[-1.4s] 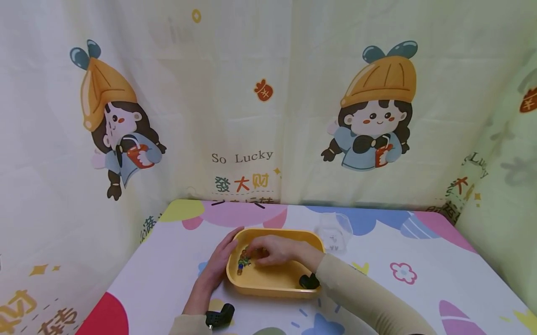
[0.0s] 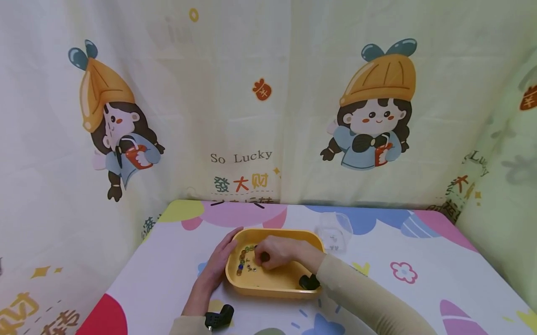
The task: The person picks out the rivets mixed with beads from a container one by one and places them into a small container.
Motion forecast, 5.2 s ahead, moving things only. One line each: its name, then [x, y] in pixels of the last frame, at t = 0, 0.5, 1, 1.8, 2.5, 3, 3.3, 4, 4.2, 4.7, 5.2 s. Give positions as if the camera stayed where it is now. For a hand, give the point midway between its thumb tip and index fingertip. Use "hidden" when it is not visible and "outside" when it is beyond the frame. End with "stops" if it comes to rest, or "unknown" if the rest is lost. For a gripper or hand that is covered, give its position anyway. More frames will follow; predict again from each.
small metal rivet: [258, 264] [259, 259] [257, 252] [259, 237] [276, 221] [304, 218] [318, 220] [333, 225] hidden hidden hidden
right hand: [260, 268] [259, 265] [258, 257] [259, 240] [276, 223] [303, 216] [318, 218] [333, 223] [333, 223] [331, 220] [322, 215]

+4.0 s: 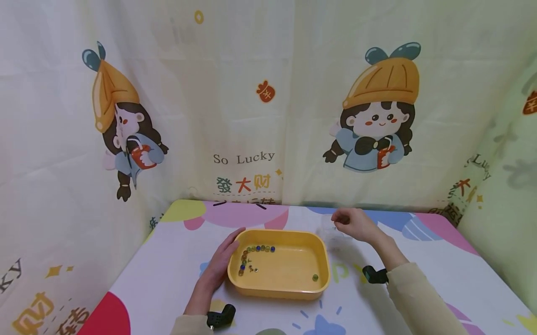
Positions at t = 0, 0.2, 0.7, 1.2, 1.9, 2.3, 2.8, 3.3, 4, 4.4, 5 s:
right hand: [335, 225] [335, 225] [333, 222] [324, 217] [300, 213] [284, 214] [267, 227] [264, 233] [259, 244] [257, 254] [254, 268]

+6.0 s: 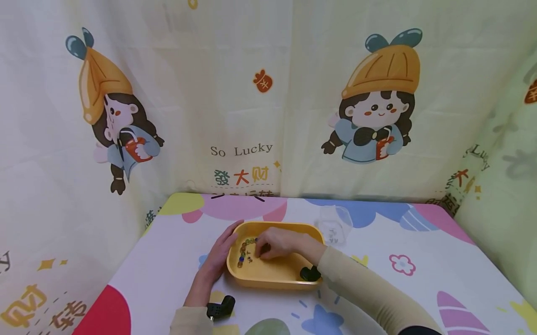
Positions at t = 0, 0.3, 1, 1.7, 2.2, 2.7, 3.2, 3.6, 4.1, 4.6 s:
small metal rivet: [258, 256] [258, 255] [258, 245] [261, 237] [265, 225] [279, 218] [300, 214] [319, 214] [333, 217] [333, 218]
right hand: [257, 261] [258, 259] [259, 249] [261, 238] [264, 228] [278, 219] [300, 216] [319, 216] [334, 217] [334, 218]

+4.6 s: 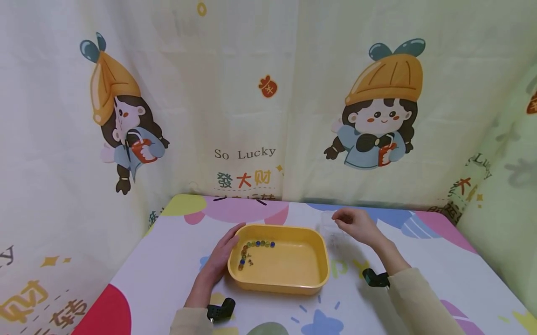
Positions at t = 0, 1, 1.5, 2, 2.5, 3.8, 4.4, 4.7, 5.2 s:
right hand: [335, 223] [333, 221] [331, 218] [322, 216] [314, 213] [279, 215] [267, 220] [262, 228] [258, 239]

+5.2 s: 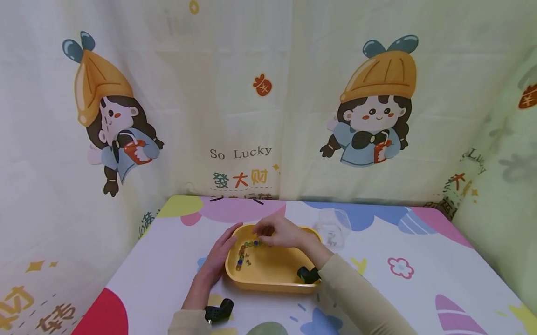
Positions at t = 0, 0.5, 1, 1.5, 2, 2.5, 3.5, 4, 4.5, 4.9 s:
small metal rivet: [249, 263] [249, 263] [249, 263] [250, 264] [254, 263] [254, 263] [258, 256] [258, 248] [259, 243] [260, 234]
right hand: [255, 239] [251, 250] [249, 264] [251, 270] [254, 269] [254, 269] [259, 260] [260, 252] [261, 244] [260, 238]

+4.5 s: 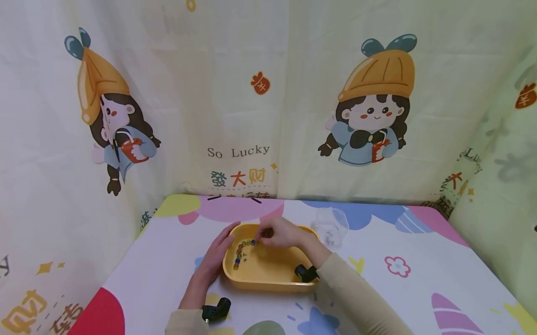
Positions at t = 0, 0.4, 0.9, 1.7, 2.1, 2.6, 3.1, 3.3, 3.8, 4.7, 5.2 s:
small metal rivet: [257, 242] [258, 233] [263, 223] [291, 216] [300, 216] [313, 217] [321, 216] [323, 216] [325, 217] hidden hidden
right hand: [258, 243] [257, 237] [264, 227] [290, 220] [300, 220] [313, 220] [323, 218] [325, 219] [327, 220] [320, 217] [302, 212]

